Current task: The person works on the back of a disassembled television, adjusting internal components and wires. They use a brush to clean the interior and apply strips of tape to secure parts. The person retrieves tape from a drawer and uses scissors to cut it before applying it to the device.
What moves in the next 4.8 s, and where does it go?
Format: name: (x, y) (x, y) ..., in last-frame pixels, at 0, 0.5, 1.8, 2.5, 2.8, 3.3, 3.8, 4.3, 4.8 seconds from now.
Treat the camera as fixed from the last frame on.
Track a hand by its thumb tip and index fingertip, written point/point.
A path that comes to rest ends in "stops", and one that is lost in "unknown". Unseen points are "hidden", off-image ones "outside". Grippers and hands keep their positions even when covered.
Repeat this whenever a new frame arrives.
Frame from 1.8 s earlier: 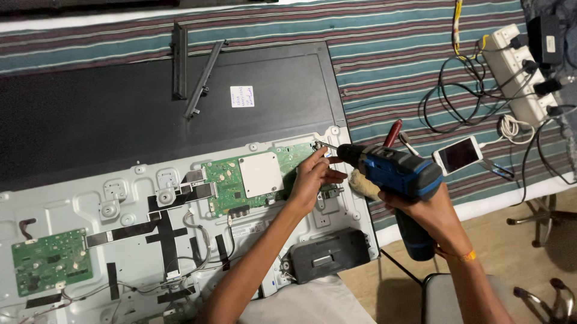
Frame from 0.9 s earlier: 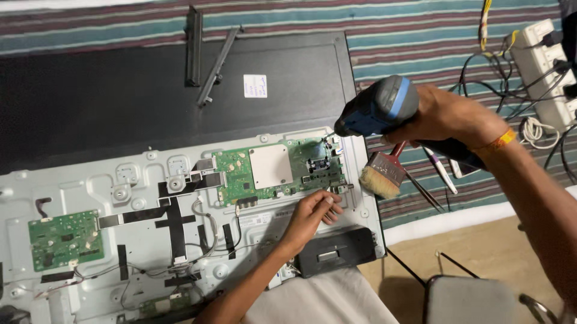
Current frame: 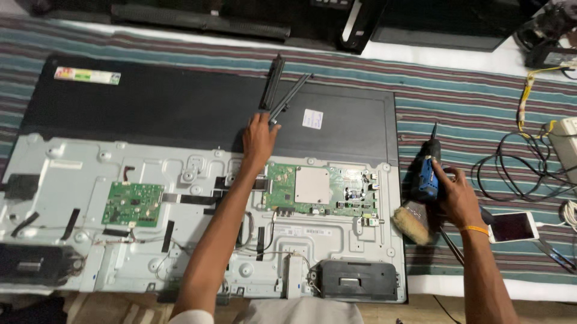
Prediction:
narrow black plastic bracket: (289, 97) (349, 159) (309, 218) (391, 181) (344, 236) (371, 204) (381, 203) (384, 205) (381, 208)
left hand: (281, 123)/(271, 113) (327, 196)/(320, 196) (276, 225)/(262, 218) (269, 226)/(257, 211) (293, 222)/(310, 219) (376, 239)/(376, 226) (326, 220)/(328, 215) (280, 222)/(283, 220) (279, 215)/(283, 214)
right hand: (435, 192)/(429, 155) (343, 198)/(349, 177) (327, 222)/(328, 209) (395, 203)/(396, 193) (367, 240)/(372, 228) (367, 252)/(377, 234) (382, 231)/(388, 222) (378, 234)/(386, 218) (413, 196)/(405, 180)

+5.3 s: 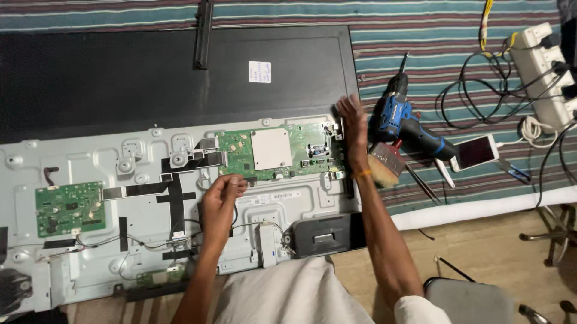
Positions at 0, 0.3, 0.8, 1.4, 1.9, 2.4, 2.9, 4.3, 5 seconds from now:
wide black plastic bracket: (203, 34) (203, 34) (203, 34) (203, 34) (257, 92) (271, 191) (267, 183) (271, 183) (273, 183)
left hand: (236, 180)/(243, 178) (241, 175)/(248, 174) (207, 185)/(210, 181) (204, 107)/(201, 106) (225, 104)/(226, 100) (250, 197)/(243, 187) (244, 189)/(237, 179) (243, 192)/(244, 178) (244, 197)/(238, 178)
right hand: (381, 115)/(371, 92) (379, 101)/(359, 82) (377, 117)/(361, 110) (293, 156)/(288, 152) (316, 172)/(327, 148) (296, 191)/(292, 181) (289, 182)/(292, 170) (299, 186)/(303, 170) (296, 184)/(303, 161)

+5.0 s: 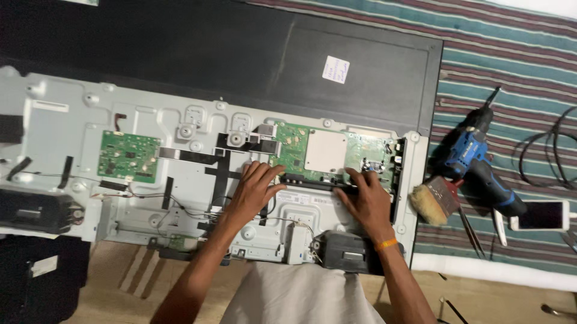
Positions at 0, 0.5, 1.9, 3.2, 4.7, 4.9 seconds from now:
left hand: (283, 189)/(282, 169) (277, 186)/(271, 186) (275, 186)/(270, 188) (278, 183)/(272, 185) (265, 165)/(266, 162) (265, 163)/(266, 163)
right hand: (336, 191)/(351, 170) (339, 188)/(343, 180) stops

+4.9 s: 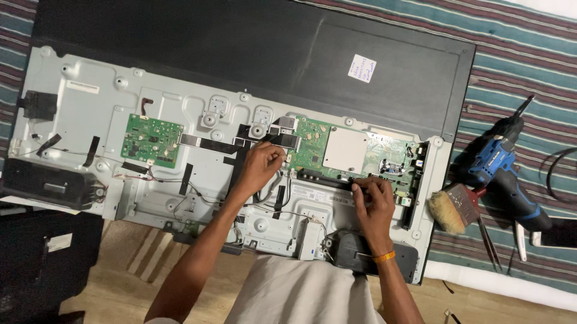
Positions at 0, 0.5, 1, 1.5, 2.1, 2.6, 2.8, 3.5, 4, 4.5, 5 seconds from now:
left hand: (282, 158)/(282, 158) (293, 156)/(298, 134) (289, 128)/(283, 116) (286, 122)/(284, 122) (287, 122)/(285, 127) (285, 123)/(282, 124) (285, 124)/(282, 123) (290, 123)/(288, 122) (288, 123)/(284, 124) (290, 157)/(292, 137) (289, 152)/(288, 142)

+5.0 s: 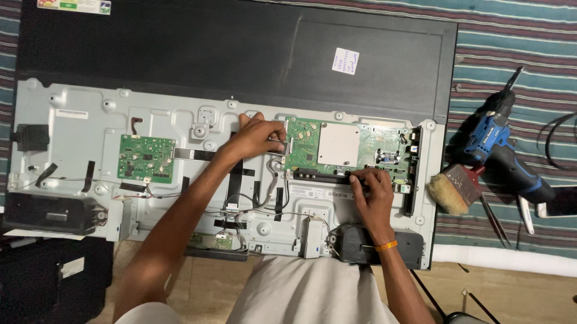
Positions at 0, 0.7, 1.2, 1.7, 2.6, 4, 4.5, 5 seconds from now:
left hand: (284, 152)/(282, 143) (283, 139)/(279, 141) (282, 140)/(279, 142) (280, 138)/(279, 142) (280, 139)/(277, 139) (282, 157)/(286, 137) (276, 155)/(285, 145) (276, 153)/(283, 147)
right hand: (353, 177)/(354, 175) (352, 178)/(354, 176) (351, 178)/(352, 176) (351, 178)/(352, 176) (305, 148)/(303, 147) (357, 153)/(352, 151) (356, 159)/(352, 156) (356, 161)/(352, 157)

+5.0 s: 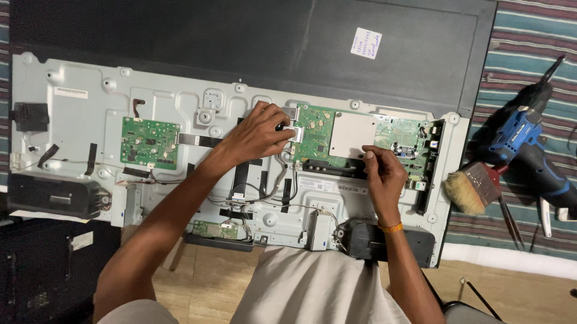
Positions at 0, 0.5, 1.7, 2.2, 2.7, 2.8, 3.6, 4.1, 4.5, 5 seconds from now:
left hand: (285, 141)/(292, 135) (285, 141)/(291, 135) (285, 140)/(291, 135) (290, 130)/(290, 114) (294, 150)/(279, 133) (292, 147)/(280, 133) (284, 134)/(285, 138) (283, 135)/(283, 139) (283, 133)/(283, 140) (285, 131)/(286, 139)
right hand: (370, 153)/(365, 149) (370, 153)/(365, 150) (368, 153)/(363, 150) (369, 153)/(363, 150) (367, 153)/(362, 149) (366, 152)/(362, 148) (358, 152)/(356, 148) (356, 152)/(354, 147) (354, 152)/(353, 147) (350, 151)/(349, 148)

